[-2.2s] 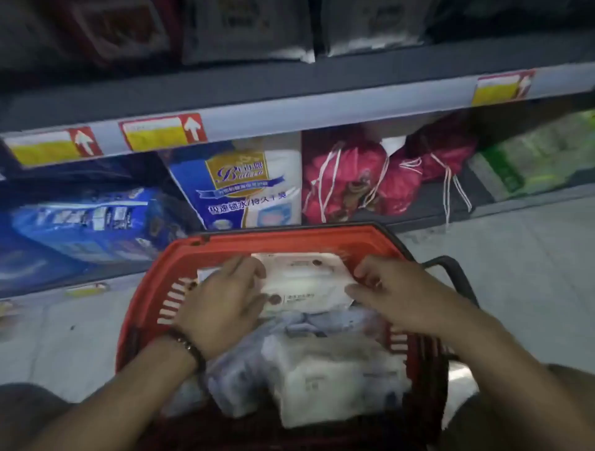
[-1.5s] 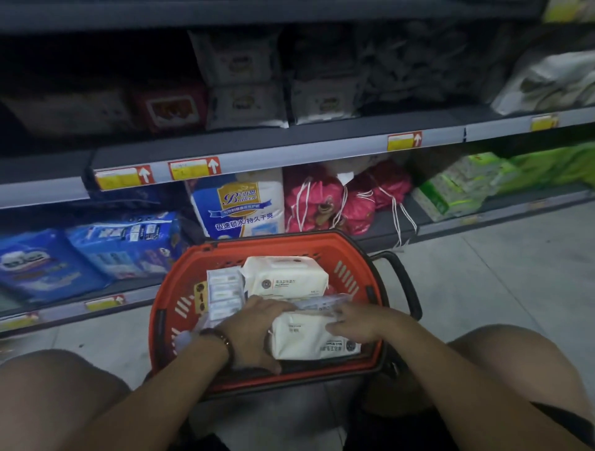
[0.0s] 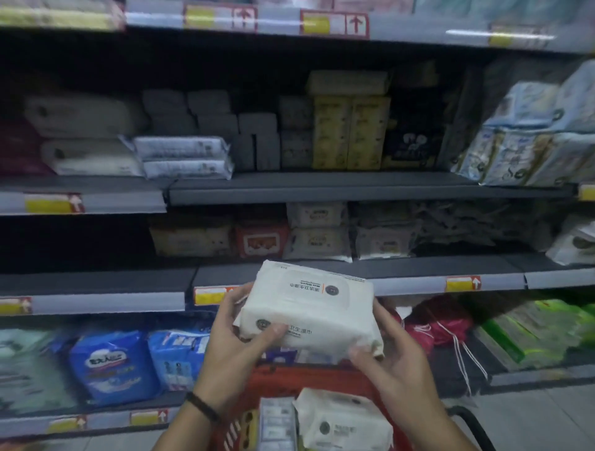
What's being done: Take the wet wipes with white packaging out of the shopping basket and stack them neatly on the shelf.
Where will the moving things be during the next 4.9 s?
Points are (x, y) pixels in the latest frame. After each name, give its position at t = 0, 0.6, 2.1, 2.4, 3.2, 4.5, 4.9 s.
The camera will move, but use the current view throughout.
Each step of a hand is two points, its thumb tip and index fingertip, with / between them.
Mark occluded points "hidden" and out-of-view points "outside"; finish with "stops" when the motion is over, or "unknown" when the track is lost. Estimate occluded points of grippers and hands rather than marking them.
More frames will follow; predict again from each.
white wet wipes pack: (311, 309) (117, 147) (76, 164) stops
white wet wipes pack: (342, 421) hidden hidden hidden (346, 412) (319, 347) (288, 333)
left hand: (284, 330)/(260, 290) (68, 156)/(47, 140) (136, 213)/(138, 210) (227, 253)/(227, 254) (351, 426)/(319, 387) (293, 334)/(276, 319) (258, 324)/(267, 325)
right hand: (349, 355)/(364, 301) (134, 193)/(157, 150) (117, 198)/(130, 179) (212, 223)/(223, 215) (375, 409)/(383, 397) (348, 346)/(344, 332) (312, 346)/(326, 313)

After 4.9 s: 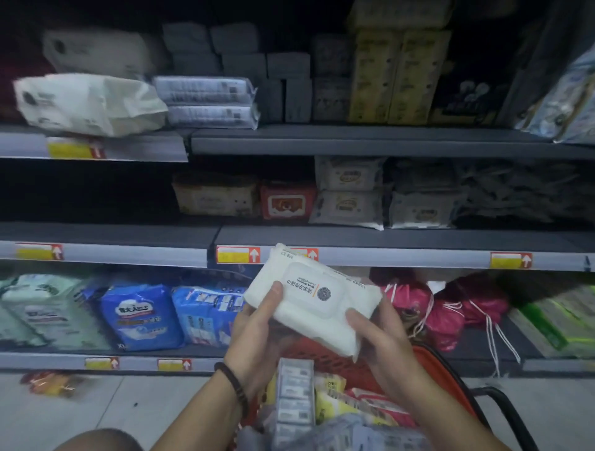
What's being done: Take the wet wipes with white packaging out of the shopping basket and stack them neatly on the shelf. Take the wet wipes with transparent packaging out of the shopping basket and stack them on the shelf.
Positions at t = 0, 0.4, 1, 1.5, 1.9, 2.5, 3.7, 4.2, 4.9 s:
white wet wipes pack: (312, 299) (241, 236) (70, 43) (80, 64) (84, 55) stops
transparent wet wipes pack: (390, 440) (390, 440) (390, 440) (390, 440) (390, 440) (390, 440) (394, 402) (413, 362) (400, 359)
transparent wet wipes pack: (325, 435) (325, 435) (325, 435) (325, 435) (325, 435) (325, 435) outside (337, 369) (360, 334)
left hand: (283, 286)/(291, 289) (211, 250)/(180, 226) outside (5, 42)/outside (98, 96)/(46, 43) (340, 338)/(335, 327) outside/(335, 418) (342, 359)/(337, 355) (369, 336)/(355, 319)
right hand: (341, 313)/(355, 281) (248, 295)/(296, 207) (85, 48)/outside (95, 59)/(95, 25) (128, 105)/(140, 77) (375, 342)/(373, 328) (387, 393)/(393, 390) (417, 336)/(404, 351) (382, 354)/(375, 333)

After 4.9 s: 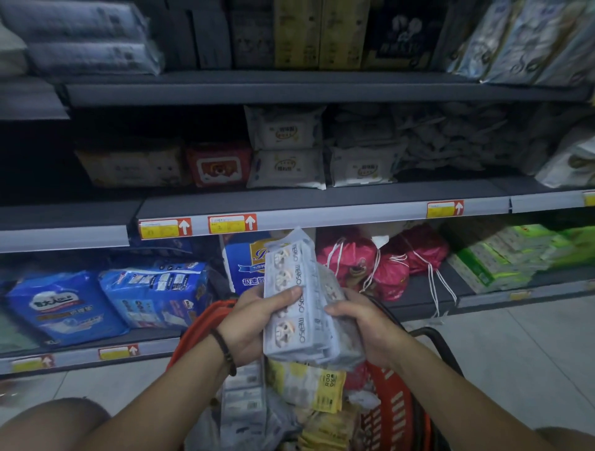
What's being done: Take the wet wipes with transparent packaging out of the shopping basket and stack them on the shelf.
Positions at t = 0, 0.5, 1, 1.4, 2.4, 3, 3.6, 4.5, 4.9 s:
transparent wet wipes pack: (337, 316) (340, 284) (314, 284) (261, 241) outside outside outside stops
transparent wet wipes pack: (290, 298) (282, 286) (271, 273) (215, 252) outside outside outside outside outside
left hand: (302, 298)/(295, 283) (265, 264)/(280, 266) (301, 269)/(286, 257) (253, 226)/(232, 227) (43, 19)/outside outside (50, 15)/outside (121, 38)/outside (114, 80)/(115, 52)
right hand: (318, 314)/(317, 294) (336, 286)/(328, 277) (308, 275)/(317, 259) (282, 292)/(316, 232) outside outside outside (89, 24)/outside (123, 59)/(139, 8)

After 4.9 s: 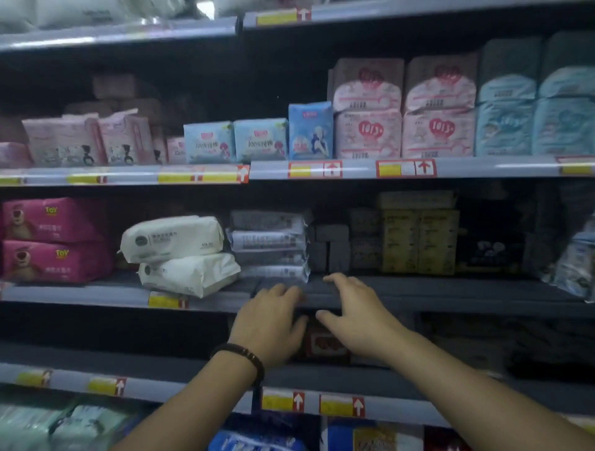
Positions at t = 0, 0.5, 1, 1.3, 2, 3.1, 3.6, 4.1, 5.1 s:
left hand: (305, 315)/(305, 296) outside outside outside outside outside outside outside outside/(374, 440)
right hand: (315, 306)/(323, 273) outside outside outside outside outside outside outside outside

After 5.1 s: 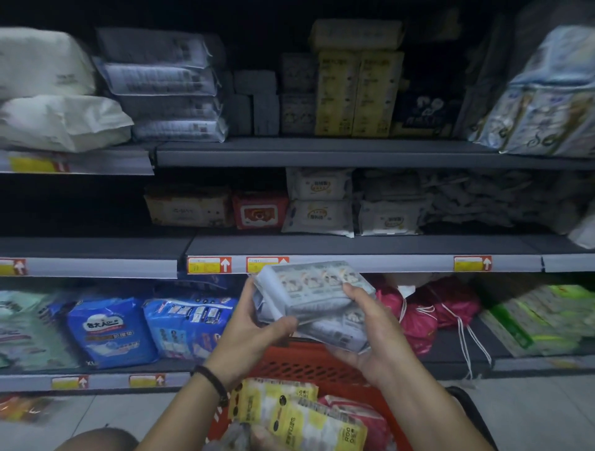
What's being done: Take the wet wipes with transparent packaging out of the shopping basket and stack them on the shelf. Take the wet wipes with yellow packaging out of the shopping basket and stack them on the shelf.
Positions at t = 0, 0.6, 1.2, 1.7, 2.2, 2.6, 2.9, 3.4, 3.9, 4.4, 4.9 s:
transparent wet wipes pack: (316, 327) (303, 237) (277, 136) (270, 137) (271, 137) (271, 133) stops
transparent wet wipes pack: (314, 288) (298, 191) (277, 94) (270, 102) (266, 106) (266, 100) (269, 105) stops
transparent wet wipes pack: outside outside outside outside outside outside outside outside outside (264, 394) (287, 339)
left hand: (303, 318)/(280, 274) (251, 209)/(254, 198) (241, 92)/(234, 98) (249, 125)/(229, 111) (251, 122)/(248, 101) (243, 131)/(239, 99) (274, 275)/(270, 266) (228, 442)/(239, 420) outside/(235, 441) (254, 357)/(246, 376) (276, 333)/(273, 334)
right hand: (340, 285)/(341, 291) (311, 233)/(341, 198) (298, 109)/(319, 100) (298, 112)/(313, 119) (295, 118)/(306, 121) (299, 119)/(310, 113) (298, 262)/(302, 260) outside/(278, 439) outside/(267, 439) (293, 418)/(293, 393) (312, 341)/(302, 345)

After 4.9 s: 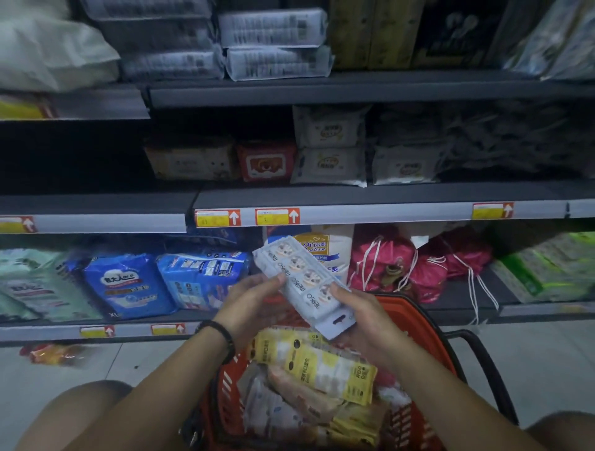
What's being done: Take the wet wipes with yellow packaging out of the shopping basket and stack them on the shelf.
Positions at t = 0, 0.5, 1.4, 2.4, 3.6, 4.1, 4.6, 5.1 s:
transparent wet wipes pack: (303, 285) (304, 294) (306, 150) outside hidden hidden hidden hidden
yellow wet wipes pack: (330, 372) (330, 372) (330, 372) (330, 372) (330, 372) (329, 346) (328, 316) (319, 304)
yellow wet wipes pack: (356, 424) (356, 424) (356, 424) (356, 424) (356, 424) (356, 424) (343, 426) (375, 386)
left hand: (290, 280)/(287, 282) (296, 289)/(302, 290) (264, 171)/(247, 141) (245, 14)/outside (306, 350)/(300, 341) (307, 360)/(301, 321) (306, 322)/(298, 282) (291, 283)/(273, 275)
right hand: (326, 288)/(317, 292) (347, 268)/(348, 255) (342, 177)/(363, 156) (330, 6)/outside (334, 386)/(347, 348) (329, 352)/(333, 328) (351, 430)/(338, 396) (376, 371)/(364, 356)

